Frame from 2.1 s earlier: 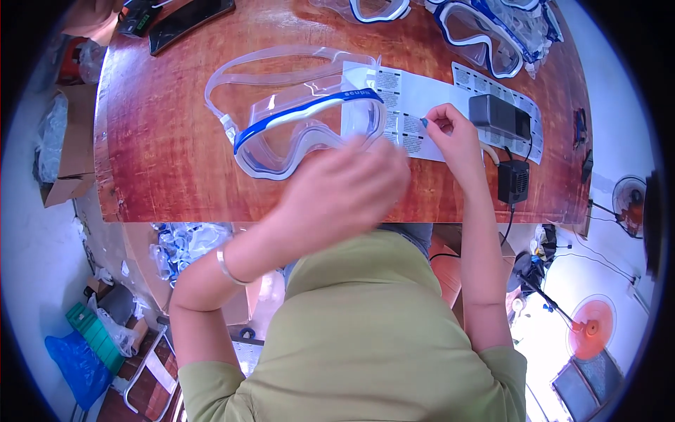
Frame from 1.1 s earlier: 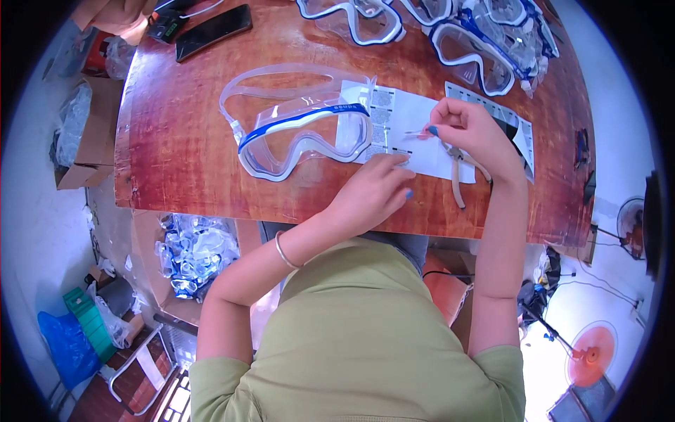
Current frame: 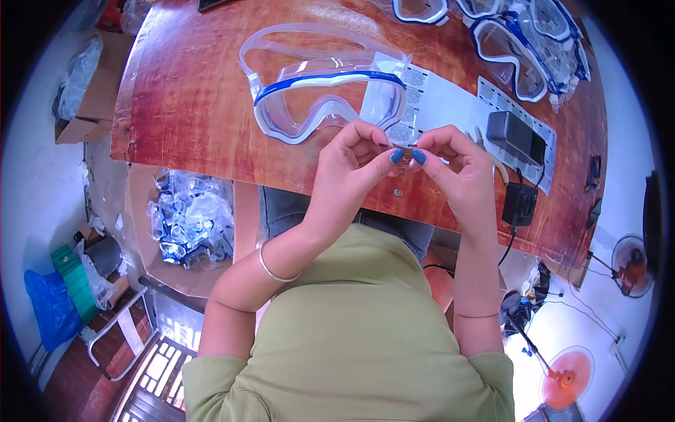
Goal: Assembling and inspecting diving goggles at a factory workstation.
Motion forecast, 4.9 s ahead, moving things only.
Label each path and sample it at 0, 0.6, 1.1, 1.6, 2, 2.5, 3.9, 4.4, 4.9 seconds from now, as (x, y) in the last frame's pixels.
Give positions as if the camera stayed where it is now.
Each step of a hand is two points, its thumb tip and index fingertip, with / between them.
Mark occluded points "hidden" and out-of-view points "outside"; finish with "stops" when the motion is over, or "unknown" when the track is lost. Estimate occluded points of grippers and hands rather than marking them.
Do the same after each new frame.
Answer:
blue and white diving mask: (328, 99) (328, 99) (322, 84) (325, 81) (326, 82) (325, 82) (326, 90) (327, 84) (322, 84)
small clear printed sticker: (405, 153) (377, 117) (347, 179) (375, 100) (376, 99) (376, 99) (373, 107) (377, 97) (376, 93)
left hand: (395, 154)/(384, 145) (327, 158)/(335, 144) (321, 119)/(342, 92) (310, 119)/(339, 87) (309, 120)/(339, 90) (312, 125)/(356, 95) (321, 134)/(360, 121) (322, 139)/(376, 107) (317, 123)/(383, 104)
right hand: (419, 157)/(418, 148) (392, 126)/(390, 121) (378, 175)/(374, 168) (392, 104)/(391, 99) (396, 101)/(395, 95) (398, 100)/(396, 93) (380, 96)/(400, 78) (391, 84)/(398, 76) (405, 96)/(393, 78)

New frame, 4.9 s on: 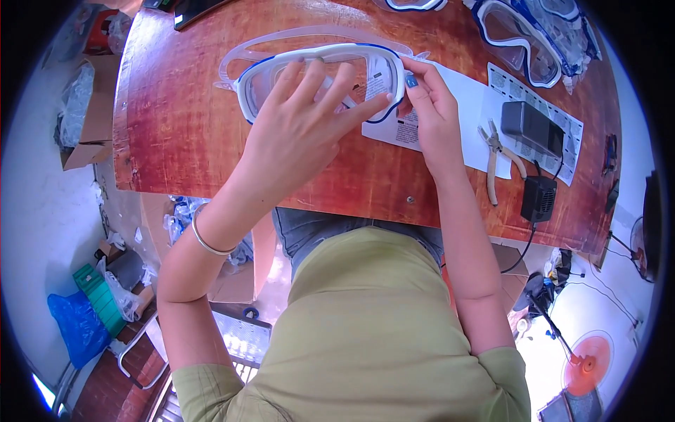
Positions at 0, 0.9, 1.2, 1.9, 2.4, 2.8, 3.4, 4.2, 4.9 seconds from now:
blue and white diving mask: (320, 83) (310, 83) (311, 84) (313, 86) (310, 85) (312, 84) (313, 87) (313, 87) (334, 72)
small clear printed sticker: (379, 84) (367, 85) (366, 82) (368, 84) (366, 84) (368, 84) (370, 87) (369, 97) (390, 75)
left hand: (320, 123)/(388, 98) (329, 139)/(377, 102) (339, 131)/(378, 94) (335, 129)/(384, 97) (337, 124)/(378, 97) (336, 129)/(376, 100) (340, 129)/(379, 104) (321, 147)/(352, 116) (440, 397)/(466, 384)
right hand: (411, 85)/(395, 66) (394, 83)/(383, 64) (395, 84)/(384, 65) (396, 86)/(384, 66) (394, 85)/(384, 68) (395, 85)/(384, 66) (397, 88)/(386, 69) (374, 85)/(374, 57) (397, 59)/(386, 44)

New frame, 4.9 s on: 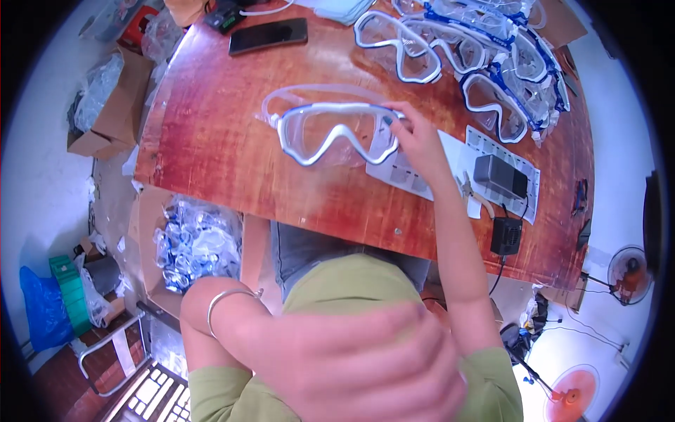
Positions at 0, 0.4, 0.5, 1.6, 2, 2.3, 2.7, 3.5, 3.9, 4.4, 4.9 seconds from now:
blue and white diving mask: (339, 131) (401, 38) (541, 12) hidden hidden hidden hidden hidden hidden hidden hidden
blue and white diving mask: hidden hidden hidden hidden hidden hidden (186, 284) (155, 237) (371, 141) (393, 144) (372, 140)
left hand: (423, 377)/(445, 358) outside outside (301, 232)/(288, 239) (227, 273)/(229, 276) (222, 256)/(220, 260) (184, 289)/(184, 287) (83, 154)/(105, 131) (229, 74)/(291, 68) (323, 147)/(335, 113) (303, 145)/(315, 117)
right hand: (392, 125)/(384, 111) (476, 56)/(473, 39) (585, 51)/(578, 41) (553, 37)/(552, 30) (236, 121)/(236, 125) (219, 129)/(213, 123) (199, 143)/(197, 131) (137, 268)/(133, 230) (476, 134)/(421, 123) (466, 178)/(429, 155) (453, 163)/(412, 143)

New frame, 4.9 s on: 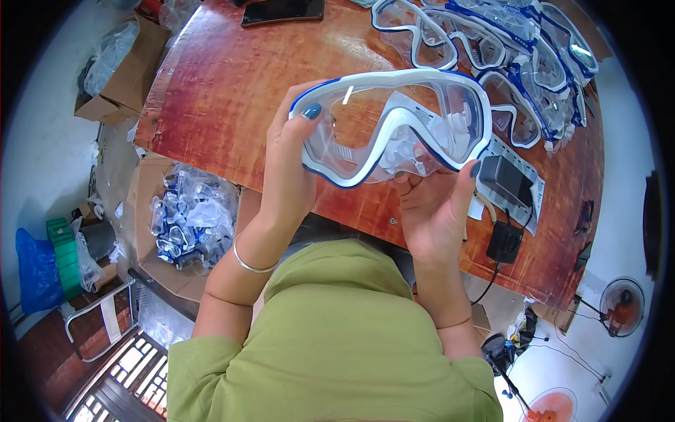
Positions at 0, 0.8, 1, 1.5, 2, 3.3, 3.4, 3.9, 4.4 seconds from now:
blue and white diving mask: (390, 124) (376, 152) (371, 149) (368, 151) (439, 156) (373, 144) (375, 140) (378, 150) (383, 140)
left hand: (311, 117)/(329, 90) (293, 137)/(310, 111) (308, 120)/(314, 88) (296, 109)/(304, 82) (429, 217)/(467, 123) (343, 123)/(345, 111) (345, 118)/(345, 109) (341, 137)/(341, 124) (352, 123)/(352, 112)
right hand: (476, 164)/(432, 136) (421, 189)/(455, 183) (392, 191)/(435, 190) (392, 200)/(431, 195) (456, 129)/(423, 112) (453, 210)/(454, 200) (434, 199)/(438, 189) (431, 196)/(436, 187) (430, 191)/(437, 186)

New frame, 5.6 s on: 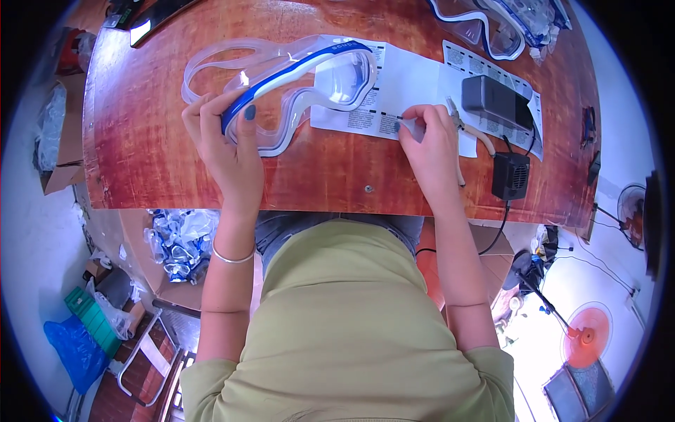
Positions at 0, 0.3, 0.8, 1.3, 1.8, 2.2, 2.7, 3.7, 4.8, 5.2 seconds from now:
blue and white diving mask: (298, 90) (300, 85) (305, 101) (305, 101) (305, 101) (295, 88) (292, 88) (285, 83) (266, 80) (265, 81)
small clear printed sticker: (390, 126) (390, 126) (397, 127) (404, 128) (393, 127) (401, 167) (347, 122) (336, 88) (317, 83) (318, 78)
left hand: (250, 106)/(240, 94) (257, 102)/(263, 73) (366, 137)/(391, 119) (369, 132)/(379, 121) (316, 144)/(334, 118) (318, 138)/(330, 109) (324, 137)/(322, 128) (293, 113)/(302, 96) (272, 112)/(291, 98) (271, 111)/(310, 96)
right hand: (405, 129)/(413, 117) (406, 130)/(413, 120) (405, 132)/(410, 124) (403, 133)/(412, 119) (404, 138)/(412, 132) (421, 164)/(418, 155) (371, 128)/(363, 105) (359, 85)/(355, 79) (342, 80)/(337, 73) (345, 75)/(347, 55)

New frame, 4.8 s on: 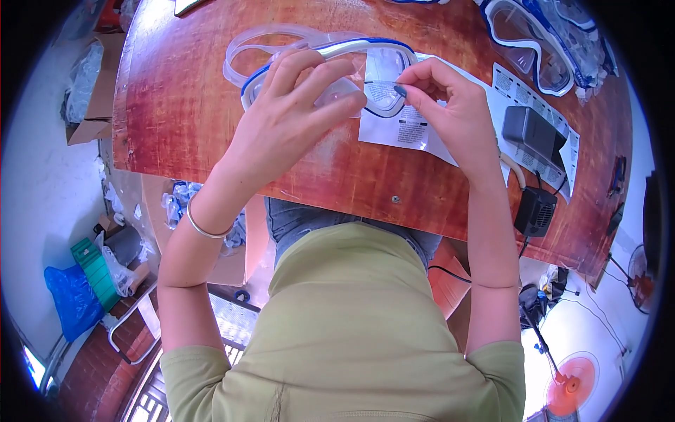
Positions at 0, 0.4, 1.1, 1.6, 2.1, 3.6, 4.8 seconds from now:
blue and white diving mask: (329, 79) (328, 79) (340, 75) (340, 68) (329, 64) (330, 65) (283, 115)
small clear printed sticker: (381, 92) (382, 86) (394, 79) (394, 73) (380, 65) (394, 78) hidden
left hand: (329, 113)/(353, 103) (328, 112)/(372, 104) (340, 111)/(365, 88) (338, 107)/(377, 80) (315, 82)/(358, 84) (325, 115)/(366, 64) (271, 140)/(278, 81)
right hand: (408, 94)/(404, 86) (411, 90)/(415, 68) (396, 67)/(413, 57) (407, 80)/(421, 43) (422, 77)/(406, 45) (416, 78)/(408, 54) (510, 192)/(520, 179)

